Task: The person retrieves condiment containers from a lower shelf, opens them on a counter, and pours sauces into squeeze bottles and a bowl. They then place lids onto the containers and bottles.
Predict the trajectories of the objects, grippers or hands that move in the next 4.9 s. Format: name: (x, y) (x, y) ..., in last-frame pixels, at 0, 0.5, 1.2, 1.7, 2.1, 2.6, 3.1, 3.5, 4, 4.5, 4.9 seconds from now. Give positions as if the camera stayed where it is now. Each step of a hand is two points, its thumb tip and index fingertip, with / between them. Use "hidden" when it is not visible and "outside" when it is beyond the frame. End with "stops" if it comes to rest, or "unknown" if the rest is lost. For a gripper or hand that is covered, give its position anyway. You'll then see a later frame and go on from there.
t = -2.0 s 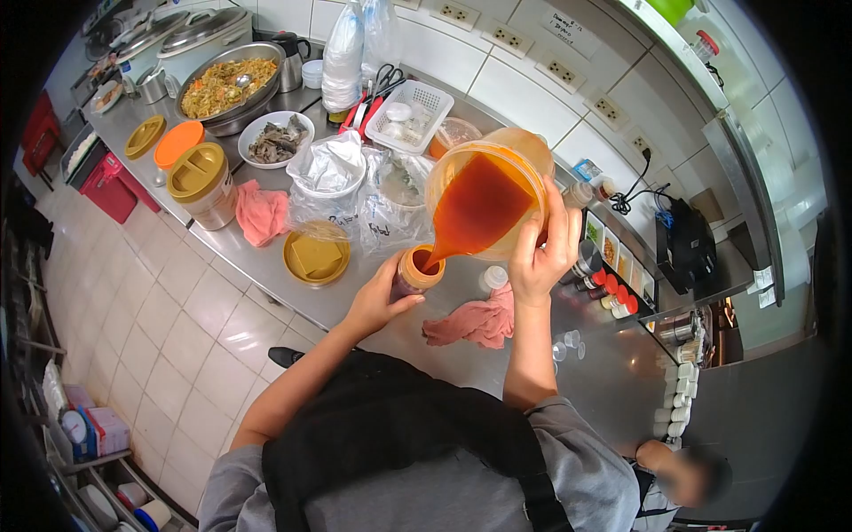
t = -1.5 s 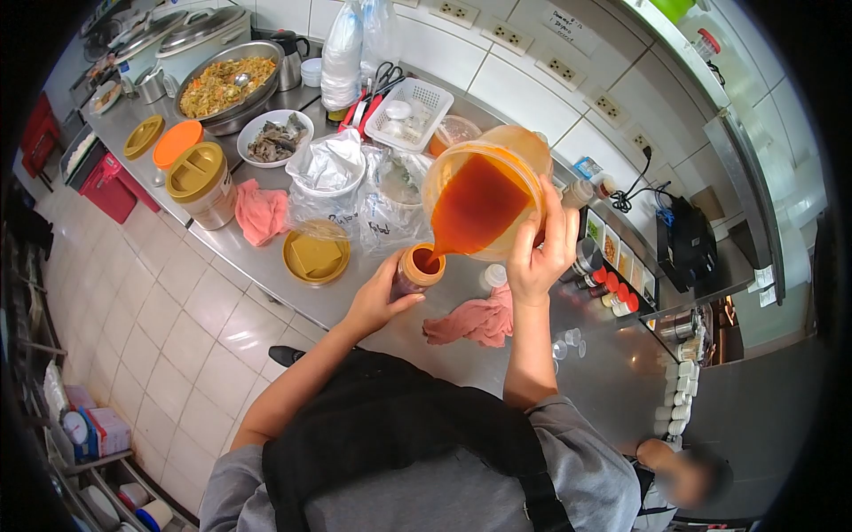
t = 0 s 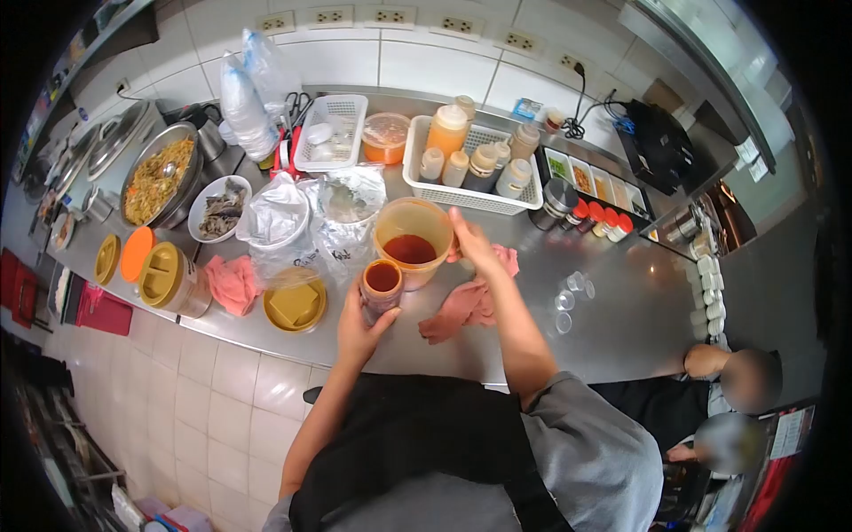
orange-stained plastic pitcher: (413, 243) (377, 257) stops
red sauce squeeze bottle: (381, 289) (381, 290) (381, 300) (372, 302) (373, 301) (372, 302) (377, 295) (375, 291) (374, 303) (366, 304) (394, 255)
translucent nozzle cap: hidden (484, 205) (373, 281) (369, 283) (368, 288) (370, 289) (367, 289) (377, 277) (369, 290) (365, 293) (421, 203)
left hand: (398, 310)/(365, 273) (398, 313)/(365, 275) (396, 322)/(365, 284) (394, 319)/(359, 283) (391, 318)/(356, 279) (387, 319)/(360, 277) (390, 318)/(360, 276) (391, 317)/(360, 276) (394, 319)/(364, 275) (390, 321)/(364, 284) (409, 302)/(337, 224)
right hand: (450, 220)/(442, 224) (470, 217)/(479, 190) (400, 301)/(383, 279) (389, 303)/(372, 282) (384, 313)/(367, 297) (382, 307)/(366, 301) (345, 284)/(349, 276) (361, 257)/(374, 249) (366, 305)/(358, 275) (361, 322)/(361, 279) (400, 234)/(408, 198)

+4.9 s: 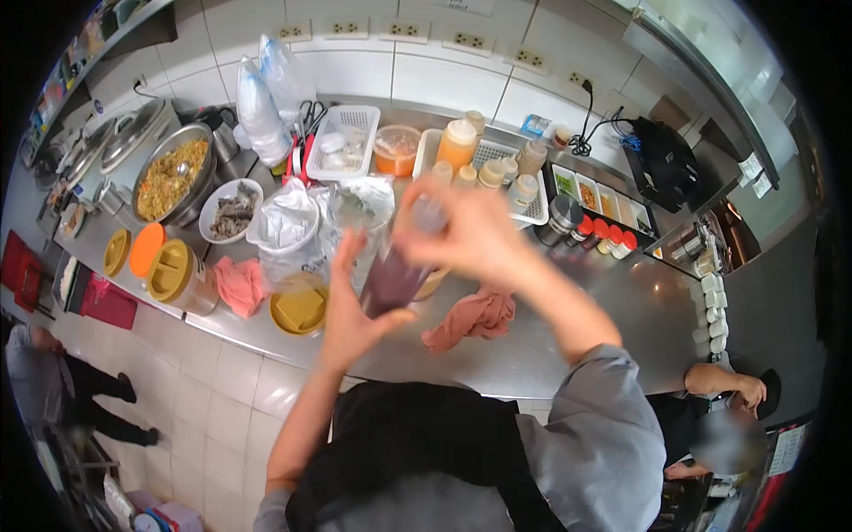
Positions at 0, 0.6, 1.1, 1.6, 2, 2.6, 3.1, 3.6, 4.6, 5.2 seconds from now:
orange-stained plastic pitcher: (429, 277) (429, 277) (429, 277) (429, 277) (429, 277) (429, 277) (429, 277) (418, 250) (438, 230) (435, 198)
red sauce squeeze bottle: (399, 263) (512, 112) (484, 145) (494, 144) stops
translucent nozzle cap: (427, 214) (522, 82) (491, 124) (498, 133) stops
small white bowl: (242, 134) (242, 134) (242, 134) (242, 134) (248, 129) (223, 121) (275, 252) (374, 318) (404, 294) (414, 271)
left hand: (412, 309)/(347, 232) (261, 360)/(250, 349) (260, 332)/(258, 325) (247, 343)/(247, 338) (225, 362)/(225, 358) (225, 338)/(224, 331) (252, 269)/(270, 257) (361, 324)/(359, 314) (421, 321)/(372, 270) (435, 301)/(378, 244)
right hand: (406, 243)/(415, 209) (507, 80)/(535, 76) (482, 128)/(505, 127) (222, 177)/(231, 173) (246, 137)/(248, 133) (217, 139)/(218, 139) (306, 274)/(300, 270) (445, 250)/(444, 256) (471, 253)/(485, 217) (476, 224)/(491, 181)

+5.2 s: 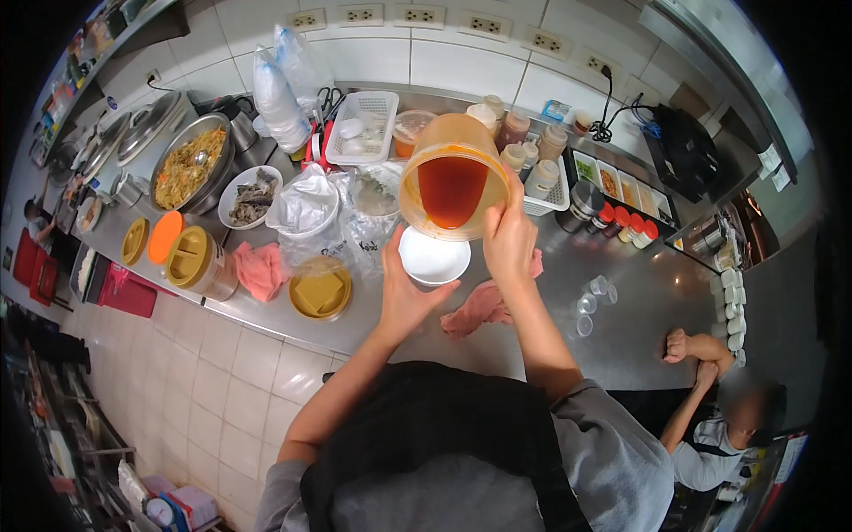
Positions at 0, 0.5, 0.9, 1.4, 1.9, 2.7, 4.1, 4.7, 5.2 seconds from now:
orange-stained plastic pitcher: (454, 178) (451, 170) (452, 164) (454, 159) (459, 151) (460, 141) (463, 123) stops
right hand: (496, 206)/(510, 163) (497, 201)/(511, 155) (500, 197)/(514, 151) (502, 194)/(518, 148) (508, 192)/(525, 145) (512, 192)/(531, 143) (516, 195)/(546, 146) (512, 195)/(553, 157) (511, 195)/(549, 161)

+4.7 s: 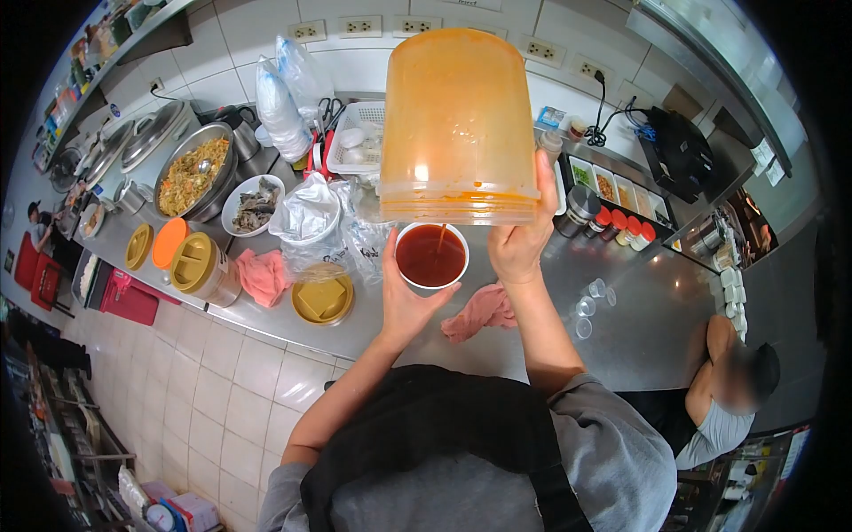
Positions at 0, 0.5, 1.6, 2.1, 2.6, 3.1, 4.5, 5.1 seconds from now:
orange-stained plastic pitcher: (458, 128) (456, 132) (448, 186) (448, 230) (448, 228) (448, 228) (448, 228) (425, 256)
small white bowl: (431, 255) (429, 258) (419, 284) (398, 308) (393, 308) (415, 311) (557, 247) (561, 254)
mustard-yellow pitcher lid: (321, 294) (321, 294) (321, 294) (321, 294) (321, 294) (321, 294) (321, 291) (328, 323)
left hand: (456, 287)/(392, 231) (454, 287)/(390, 232) (440, 312)/(383, 259) (418, 332)/(366, 287) (417, 328)/(353, 286) (437, 342)/(378, 287) (337, 324)/(320, 309) (302, 349)/(308, 344)
right hand: (505, 196)/(543, 159) (504, 196)/(539, 162) (486, 196)/(484, 189) (475, 223)/(476, 230) (396, 338)/(378, 273) (417, 338)/(404, 276) (532, 241)/(553, 222) (454, 248)/(455, 241)

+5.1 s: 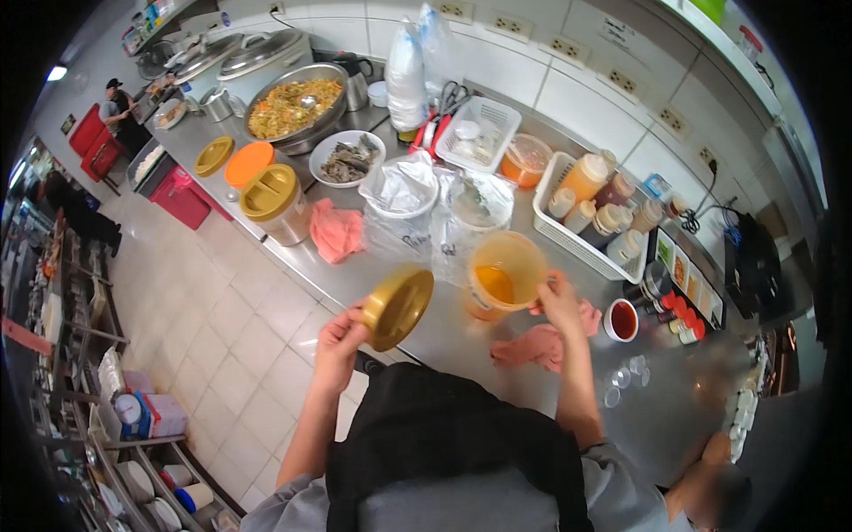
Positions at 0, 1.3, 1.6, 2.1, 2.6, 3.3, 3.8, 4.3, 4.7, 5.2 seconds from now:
orange-stained plastic pitcher: (505, 275) (435, 291) (324, 279) (311, 254) (318, 245) stops
mustard-yellow pitcher lid: (398, 309) (437, 277) (312, 264) (297, 236) (308, 229) stops
pink cloth: (337, 230) (337, 230) (337, 230) (379, 269) (429, 302) (440, 318) (458, 327) stops
labelled clear pitcher of brown paste: (282, 215) (282, 215) (282, 215) (282, 215) (270, 204) (253, 42) (481, 233) (520, 307) (531, 286) (531, 280)
mustard-yellow pitcher lid: (269, 192) (269, 192) (269, 192) (269, 192) (266, 187) outside (472, 180) (519, 285) (529, 263) (528, 262)
left hand: (364, 326)/(370, 322) (401, 269)/(390, 262) (287, 272)/(283, 270) (271, 249)/(273, 255) (245, 192)/(246, 211) (185, 45)/(202, 46) (436, 162)/(440, 157) (496, 325)/(533, 250) (537, 301)/(532, 228) (531, 304)/(526, 219)
right hand: (537, 279)/(538, 273) (466, 276)/(469, 271) (357, 251)/(359, 237) (373, 297)/(377, 295) (427, 322)/(444, 318) (449, 338)/(449, 329) (515, 296)/(581, 194) (512, 341)/(537, 274) (491, 307)/(560, 285) (501, 310)/(551, 263)

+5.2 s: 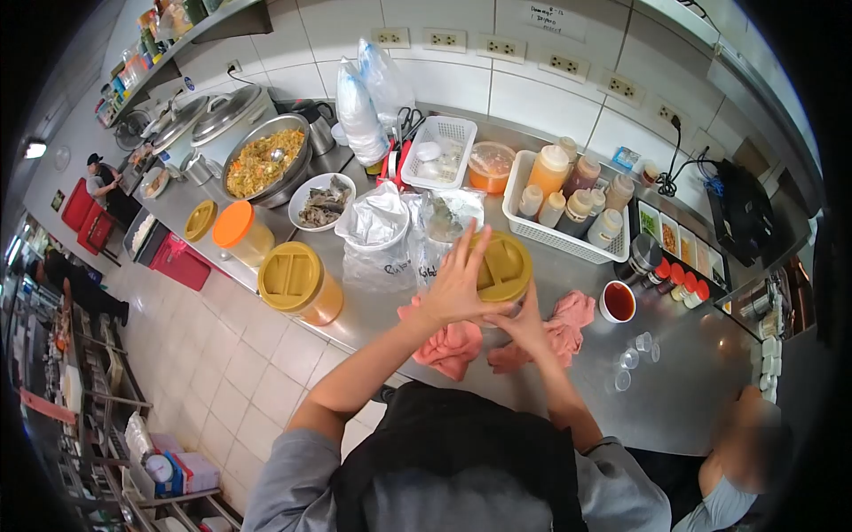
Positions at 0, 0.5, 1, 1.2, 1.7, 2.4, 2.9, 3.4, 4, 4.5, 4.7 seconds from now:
pink cloth: (449, 343) (449, 343) (449, 343) (449, 343) (449, 343) (444, 334) (441, 329) (425, 322) stops
labelled clear pitcher of brown paste: (499, 285) (500, 302) (498, 289) (489, 294) (503, 274) (514, 253) stops
mustard-yellow pitcher lid: (498, 267) (499, 290) (477, 255) (425, 248) (369, 311) stops
brown-tinted squeeze bottle: (619, 193) (619, 193) (619, 193) (619, 193) (619, 193) (619, 193) (620, 192) (652, 179) (483, 309) (505, 307) (502, 303)
left hand: (508, 307)/(484, 226) (490, 334)/(506, 258) (495, 267)/(439, 223) (405, 245)/(415, 231) (336, 308)/(364, 298) (440, 357)/(439, 338) (430, 340)/(427, 328) (500, 331)/(497, 301) (505, 333)/(481, 288) (522, 326)/(509, 280) (520, 325)/(506, 283)
right hand: (482, 319)/(525, 263) (499, 340)/(526, 275) (474, 322)/(531, 287) (477, 327)/(529, 289) (481, 321)/(535, 279) (611, 224)/(616, 216) (617, 174)/(639, 179) (662, 127)/(690, 127) (468, 321)/(498, 292) (513, 309)/(510, 290) (509, 317)/(514, 300)

